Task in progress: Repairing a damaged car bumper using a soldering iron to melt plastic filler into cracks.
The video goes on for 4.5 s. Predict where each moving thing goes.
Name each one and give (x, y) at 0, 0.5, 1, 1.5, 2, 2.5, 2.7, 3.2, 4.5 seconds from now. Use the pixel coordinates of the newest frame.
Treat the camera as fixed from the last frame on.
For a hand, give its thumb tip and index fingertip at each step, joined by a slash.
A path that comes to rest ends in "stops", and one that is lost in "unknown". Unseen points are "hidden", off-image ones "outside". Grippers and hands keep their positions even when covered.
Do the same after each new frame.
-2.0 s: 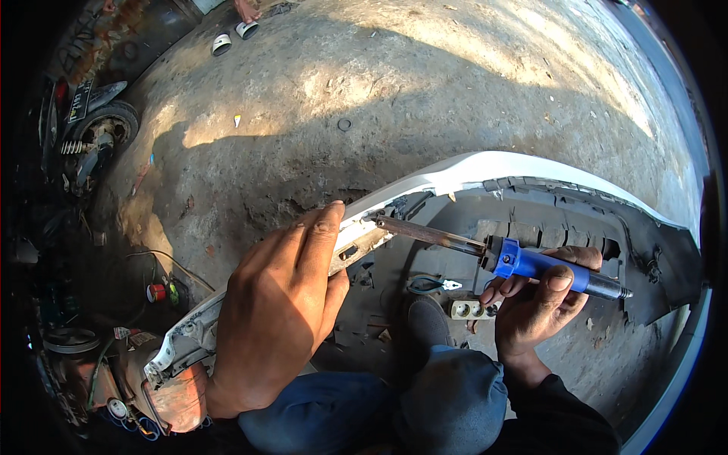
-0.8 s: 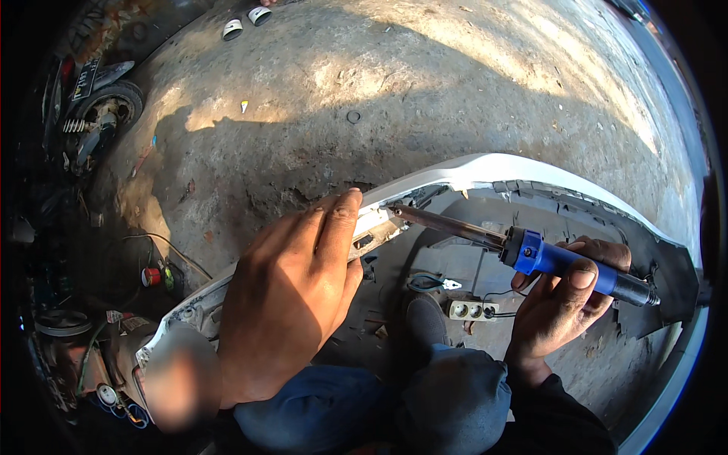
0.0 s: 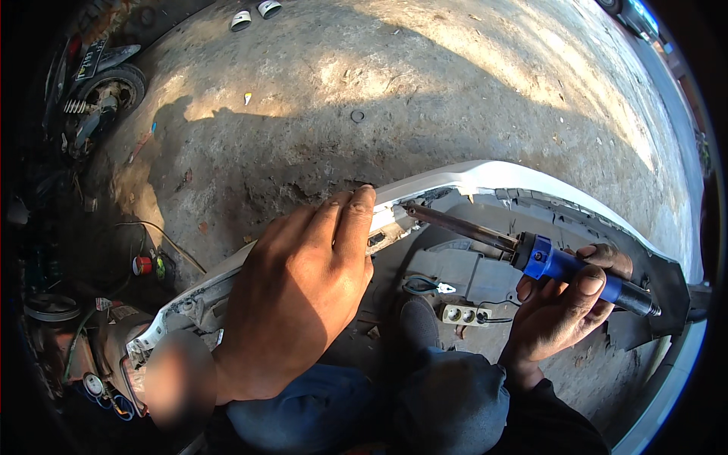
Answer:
blue soldering iron: (533, 255) (533, 256) (537, 253) (537, 253) (536, 254) (534, 256) (534, 255) (537, 251) (541, 242)
right hand: (585, 282)/(587, 255) (586, 286)/(586, 262) (589, 275)/(588, 257) (595, 276)/(589, 256) (595, 278)/(590, 254) (596, 285)/(590, 262) (593, 286)/(587, 262) (596, 278)/(592, 250) (612, 258)/(600, 235)

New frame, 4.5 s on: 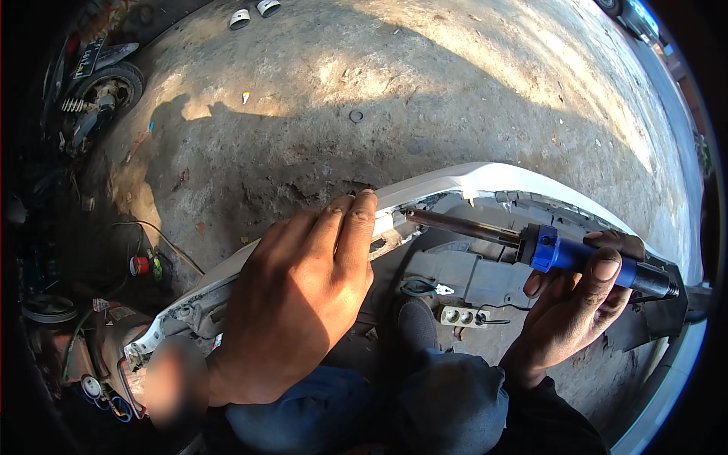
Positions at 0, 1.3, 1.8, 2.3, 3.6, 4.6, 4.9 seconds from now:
blue soldering iron: (541, 248) (541, 249) (541, 249) (535, 255) (533, 269) stops
left hand: (358, 262)/(364, 201) (352, 265)/(374, 198) (359, 263)/(374, 200) (350, 279)/(370, 206) (338, 252)/(372, 240) (338, 256)/(359, 279) (340, 255)/(360, 279)
right hand: (612, 266)/(599, 242) (609, 263)/(596, 241) (608, 269)/(599, 245) (591, 267)/(588, 248) (582, 298)/(582, 279) (578, 306)/(576, 290) (578, 307)/(577, 287)

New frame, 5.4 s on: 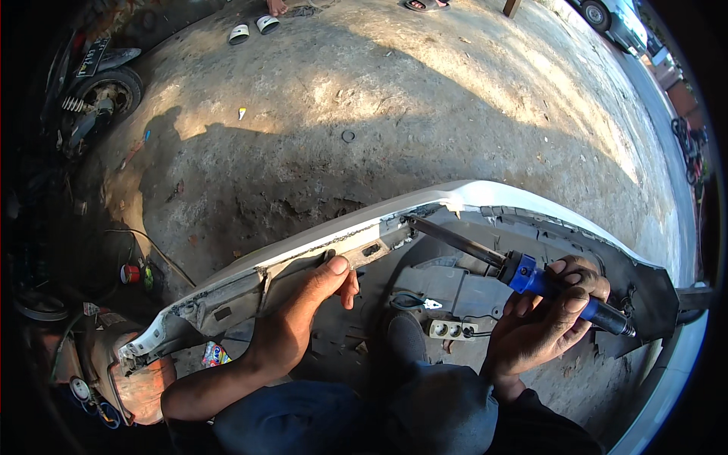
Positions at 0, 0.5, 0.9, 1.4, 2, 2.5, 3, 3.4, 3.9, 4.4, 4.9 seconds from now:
left hand: (334, 264)/(362, 259) (335, 262)/(355, 285) (336, 263)/(353, 285) (336, 263)/(352, 289) (332, 263)/(344, 294) (332, 261)/(342, 296) (334, 264)/(348, 293) (336, 265)/(348, 293) (335, 265)/(344, 295) (336, 263)/(347, 292) (336, 264)/(339, 298)
right hand: (579, 294)/(566, 281) (573, 297)/(563, 280) (575, 301)/(563, 280) (568, 299)/(562, 279) (563, 298)/(561, 278) stops

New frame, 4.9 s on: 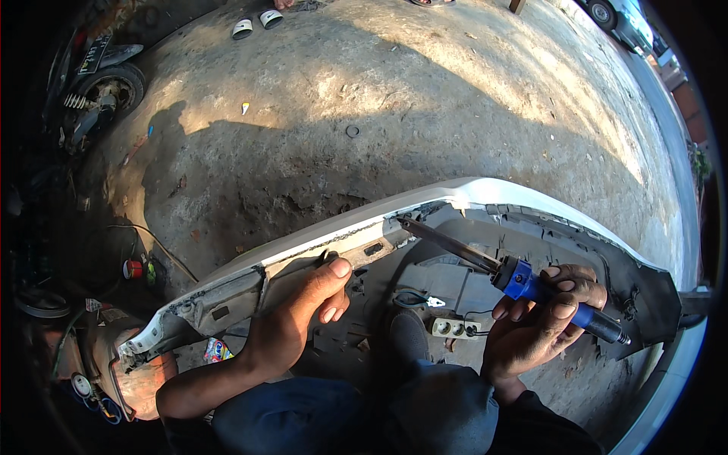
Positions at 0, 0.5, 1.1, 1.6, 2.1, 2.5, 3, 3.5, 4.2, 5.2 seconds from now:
blue soldering iron: (516, 278) (516, 279) (516, 281) (516, 281) (515, 279) (520, 283) (513, 281) (516, 283) (518, 272) (507, 252)
left hand: (337, 263)/(340, 298) (336, 263)/(347, 298) (338, 268)/(350, 296) (336, 264)/(335, 305) (333, 267)/(357, 285) (333, 269)/(361, 294) (333, 268)/(370, 264) (334, 270)/(367, 285) (335, 268)/(363, 294) (334, 270)/(368, 270)
right hand: (563, 304)/(566, 287) (562, 306)/(562, 290) (567, 310)/(563, 286) (565, 311)/(563, 287) (564, 309)/(562, 288) (578, 313)/(566, 289) (571, 309)/(561, 284) (574, 311)/(561, 284) (582, 296)/(566, 272) (569, 258)/(547, 246)

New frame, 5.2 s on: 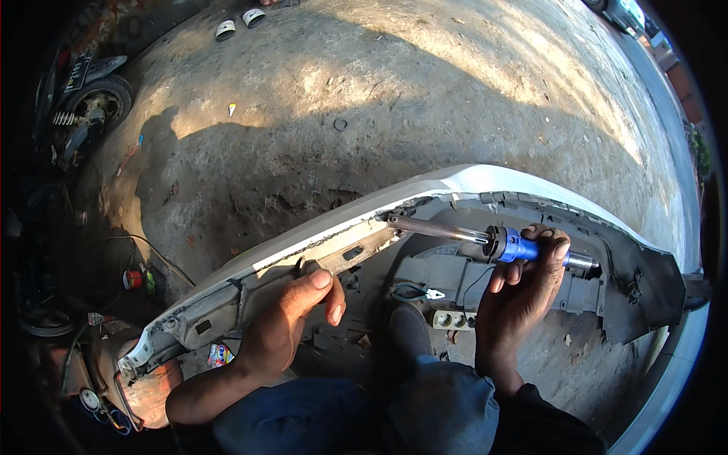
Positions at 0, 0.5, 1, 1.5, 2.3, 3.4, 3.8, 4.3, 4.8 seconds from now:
blue soldering iron: (502, 243) (501, 242) (501, 245) (499, 248) (502, 261) (508, 260) stops
left hand: (315, 274)/(353, 271) (315, 274)/(351, 281) (315, 275)/(352, 275) (315, 276)/(351, 274) (314, 271)/(349, 285) (315, 274)/(352, 275) (317, 273)/(351, 276) (315, 271)/(348, 286) (317, 271)/(354, 264)
right hand: (568, 249)/(545, 236) (567, 249)/(545, 234) (567, 250)/(545, 235) (564, 251)/(544, 241) (565, 271)/(547, 263) (578, 276)/(553, 260) (575, 277)/(553, 261) (572, 280)/(551, 262) (578, 286)/(554, 265)

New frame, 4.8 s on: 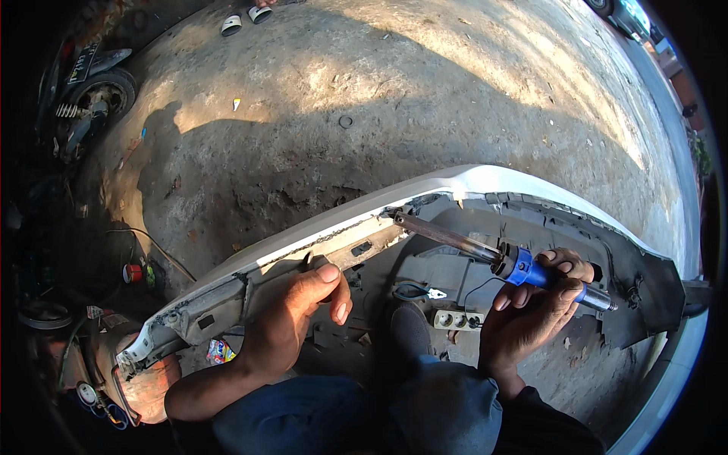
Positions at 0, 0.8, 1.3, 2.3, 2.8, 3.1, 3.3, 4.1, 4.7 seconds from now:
blue soldering iron: (513, 264) (511, 265) (510, 265) (510, 268) (509, 267) (509, 267) (509, 268) (512, 267) (501, 244)
left hand: (324, 267)/(360, 261) (322, 267)/(357, 261) (323, 271)/(352, 268) (322, 266)/(354, 269) (322, 269)/(355, 265) (322, 267)/(344, 288) (321, 266)/(350, 283) (324, 269)/(359, 279) (345, 277)/(375, 251)
right hand: (583, 286)/(558, 265) (577, 288)/(557, 267) (572, 282)/(555, 266) (572, 289)/(555, 266) (571, 289)/(556, 268) (571, 290)/(556, 268) (572, 289)/(556, 268) (580, 284)/(560, 265) (562, 250)/(542, 239)

